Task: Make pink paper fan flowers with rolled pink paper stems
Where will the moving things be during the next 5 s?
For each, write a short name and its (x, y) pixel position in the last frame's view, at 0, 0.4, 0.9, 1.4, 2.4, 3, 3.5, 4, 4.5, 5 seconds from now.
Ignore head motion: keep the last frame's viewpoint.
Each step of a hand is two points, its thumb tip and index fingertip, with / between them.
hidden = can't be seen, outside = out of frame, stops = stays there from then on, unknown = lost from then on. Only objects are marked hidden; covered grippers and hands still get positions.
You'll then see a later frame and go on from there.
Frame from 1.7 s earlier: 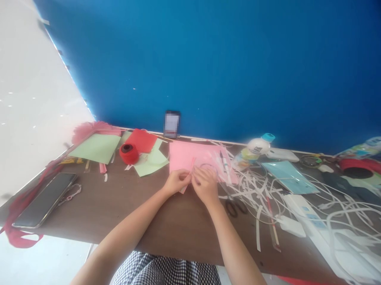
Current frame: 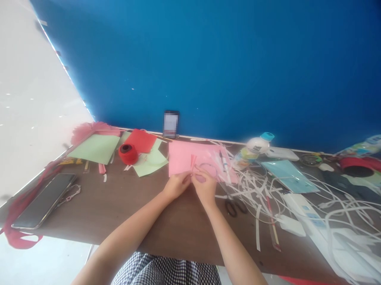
pink pleated paper fan: (192, 169) (190, 171) (188, 171) (188, 172) (185, 165) (182, 165) (179, 162) (186, 158) (187, 168) (190, 174)
left hand: (189, 179)/(192, 177) (191, 175)/(192, 173) (191, 173)/(189, 172) (192, 173)/(191, 173) (180, 164)/(184, 162) (178, 162)/(179, 159) (174, 160)/(176, 159) (183, 170)/(179, 157) (185, 174)/(183, 169) (188, 177)/(192, 171)
right hand: (195, 174)/(192, 174) (202, 171)/(200, 170) (225, 170)/(223, 164) (206, 171)/(203, 164) (192, 177)/(191, 173) (186, 180)/(184, 176) (181, 181)/(177, 175) (195, 173)/(192, 171) (194, 175)/(197, 166) (192, 176)/(194, 170)

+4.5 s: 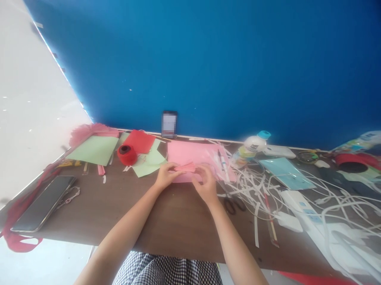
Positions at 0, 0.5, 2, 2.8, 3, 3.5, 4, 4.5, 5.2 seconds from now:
pink pleated paper fan: (186, 168) (189, 174) (189, 165) (189, 157) (189, 157) (191, 158) (188, 154) (190, 159) (188, 155)
left hand: (184, 174)/(182, 169) (187, 177)/(191, 171) (184, 170)/(183, 160) (176, 161)/(175, 162) (175, 163)/(176, 163) (179, 170)/(179, 168) (177, 166)/(178, 163) (184, 171)/(185, 167) (179, 163)/(183, 164)
right hand: (193, 175)/(195, 165) (191, 176)/(193, 169) (198, 168)/(200, 160) (202, 167)/(206, 165) (203, 167)/(206, 166) (207, 166)/(208, 167) (197, 169)/(200, 167) (206, 166)/(206, 165) (199, 168)/(204, 163)

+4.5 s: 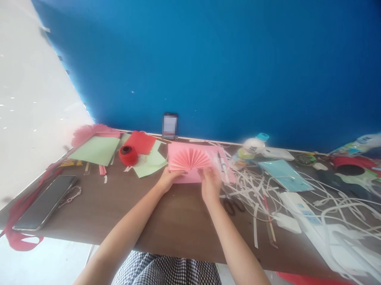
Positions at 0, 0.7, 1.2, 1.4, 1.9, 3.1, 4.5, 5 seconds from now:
left hand: (184, 171)/(186, 167) (179, 164)/(183, 165) (179, 166)/(180, 164) (178, 165)/(178, 163) (176, 162)/(175, 162) (172, 161)/(168, 159) (177, 167)/(172, 168) (186, 174)/(184, 172)
right hand: (206, 167)/(206, 166) (199, 169)/(204, 164) (198, 170)/(200, 167) (196, 170)/(199, 167) (195, 170)/(195, 167) (198, 168)/(199, 170) (196, 171)/(199, 168) (195, 172)/(199, 169)

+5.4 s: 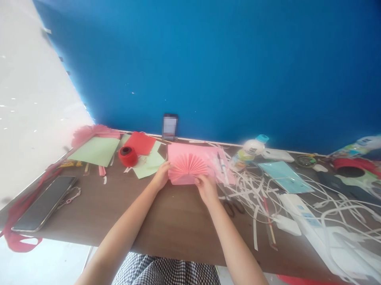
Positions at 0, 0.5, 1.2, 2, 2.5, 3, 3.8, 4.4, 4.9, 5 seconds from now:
pink pleated paper fan: (189, 166) (182, 167) (182, 170) (182, 177) (181, 181) (180, 186) (178, 187) (173, 189) (183, 171) (184, 170)
left hand: (176, 165)/(179, 164) (181, 169)/(178, 163) (184, 172)/(183, 166) (184, 173)/(180, 165) (180, 176)/(178, 165) (175, 172)/(175, 163) (175, 181)/(181, 175) (170, 181)/(184, 176) (171, 162)/(172, 153) (173, 168)/(174, 157)
right hand: (196, 175)/(202, 178) (190, 174)/(195, 168) (192, 176)/(189, 170) (193, 178)/(185, 175) (193, 183)/(183, 178) (193, 182)/(186, 182) (190, 180)/(189, 175) (187, 186)/(182, 186) (196, 177)/(192, 175) (197, 176)/(193, 175)

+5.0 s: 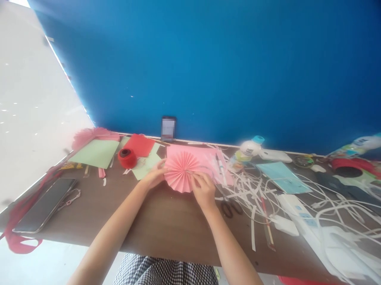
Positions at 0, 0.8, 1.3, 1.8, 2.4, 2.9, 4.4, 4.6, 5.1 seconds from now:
pink pleated paper fan: (182, 171) (179, 172) (178, 172) (191, 167) (189, 168) (192, 169) (194, 169) (194, 169) (188, 172)
left hand: (171, 169)/(172, 159) (171, 169)/(174, 165) (170, 167)/(172, 163) (179, 184)/(180, 171) (177, 178)/(169, 166) (177, 181)/(181, 177) (180, 184)/(185, 183) (182, 183)/(187, 180) (175, 178)/(179, 176)

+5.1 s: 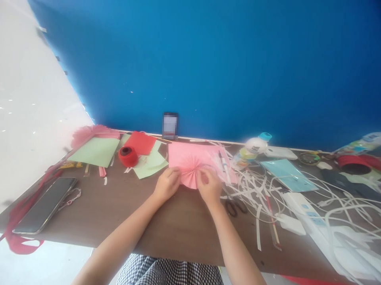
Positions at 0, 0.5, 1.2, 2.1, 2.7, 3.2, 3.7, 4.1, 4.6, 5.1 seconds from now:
pink pleated paper fan: (191, 171) (188, 175) (186, 177) (187, 173) (186, 173) (185, 172) (182, 165) (181, 162) (160, 157) hidden
left hand: (178, 177)/(182, 174) (178, 179)/(177, 176) (179, 176)/(181, 177) (178, 174)/(182, 173) (179, 175)/(182, 174) (176, 174)/(180, 172) (175, 174)/(177, 172) (173, 173)/(176, 176) (157, 165)/(161, 164) unknown
right hand: (199, 172)/(197, 170) (192, 178)/(188, 178) (191, 178)/(186, 178) (195, 173)/(200, 164) (191, 175)/(194, 169) (194, 174)/(194, 167) (206, 166)/(188, 162) (190, 178)/(188, 169) (195, 174)/(190, 170) (197, 174)/(192, 172)

